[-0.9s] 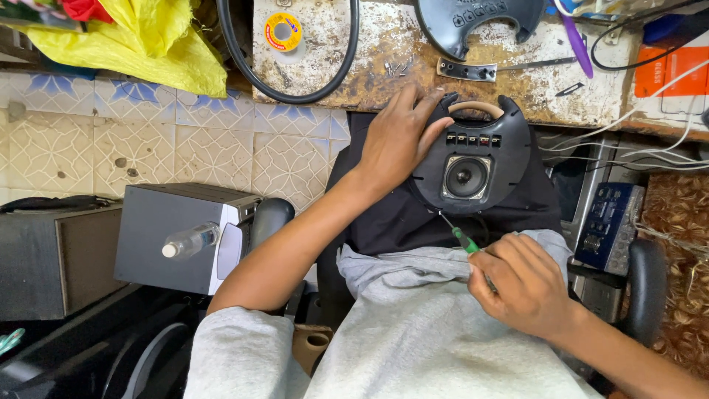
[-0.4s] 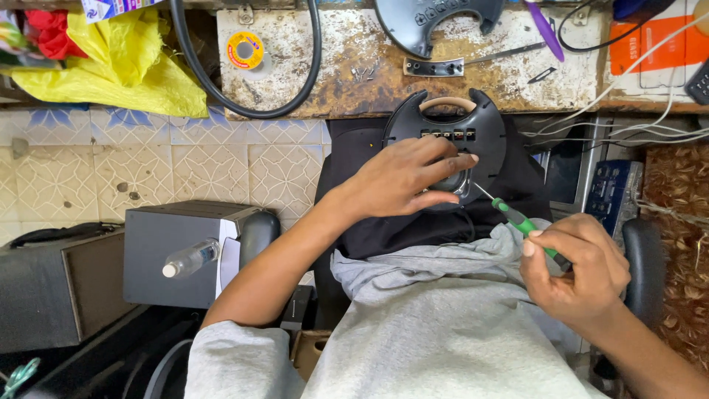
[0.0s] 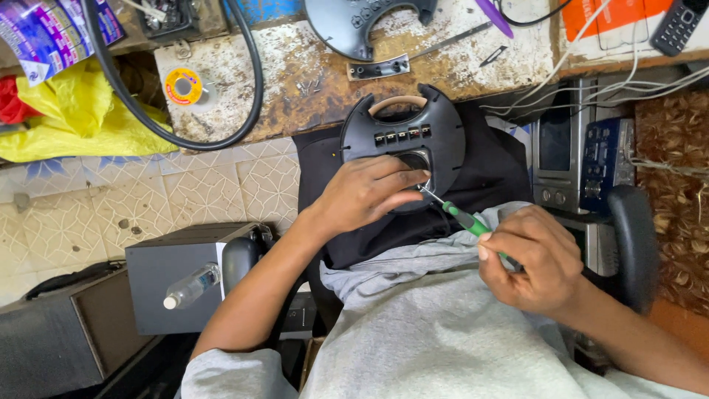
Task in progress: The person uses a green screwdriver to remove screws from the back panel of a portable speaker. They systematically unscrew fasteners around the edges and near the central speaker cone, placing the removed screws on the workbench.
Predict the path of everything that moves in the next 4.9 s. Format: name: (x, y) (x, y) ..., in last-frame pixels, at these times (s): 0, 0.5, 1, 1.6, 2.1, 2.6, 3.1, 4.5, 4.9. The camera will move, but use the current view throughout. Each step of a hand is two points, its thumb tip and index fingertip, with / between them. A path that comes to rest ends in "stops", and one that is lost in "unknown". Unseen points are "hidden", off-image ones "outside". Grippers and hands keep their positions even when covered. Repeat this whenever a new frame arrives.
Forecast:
green screwdriver: (472, 225) (476, 223) (485, 220) (531, 237) (456, 207) (445, 212) (460, 202) (491, 208) (493, 188)
left hand: (420, 199)/(427, 177) (428, 195)/(438, 179) (347, 114)/(354, 102) (291, 93)/(292, 77) (298, 89)/(301, 71) (365, 122)/(375, 105) (375, 126)/(379, 111) (355, 110)/(365, 104) (362, 111)/(371, 104)
right hand: (483, 242)/(487, 238) (490, 240)/(485, 238) (495, 236)/(502, 232) (503, 233)/(510, 223) (439, 206)/(445, 199) (437, 208)/(438, 202) (445, 199)/(451, 197) (471, 203)/(472, 160) (476, 187)/(472, 153)

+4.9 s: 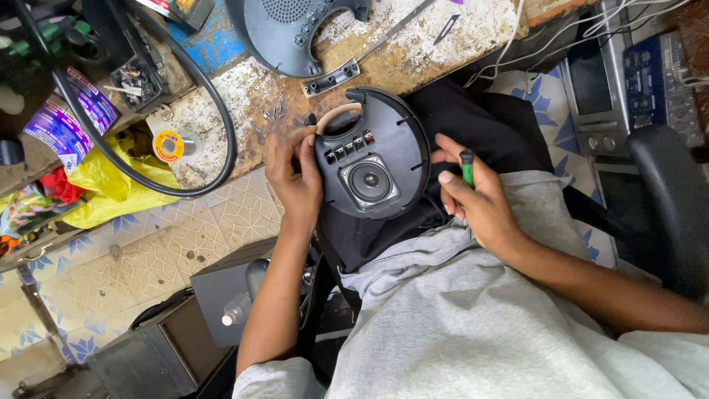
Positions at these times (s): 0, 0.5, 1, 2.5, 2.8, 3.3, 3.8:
green screwdriver: (468, 171) (448, 162) (452, 149) (442, 178) (432, 188) (430, 186) (424, 182)
round black portable speaker: (370, 154) (373, 167) (377, 167) (392, 208) (394, 218) (395, 222) (391, 219)
left hand: (307, 131)/(314, 123) (321, 134)/(312, 115) (333, 137)/(315, 126) (381, 193)/(374, 159) (396, 203)/(385, 182) (389, 203)/(382, 190) (390, 199)/(372, 185)
right hand: (447, 174)/(441, 138) (432, 163)/(422, 148) (444, 153)/(431, 140) (412, 174)/(408, 170) (400, 184)/(399, 177) (401, 180)/(398, 182) (390, 178)/(391, 174)

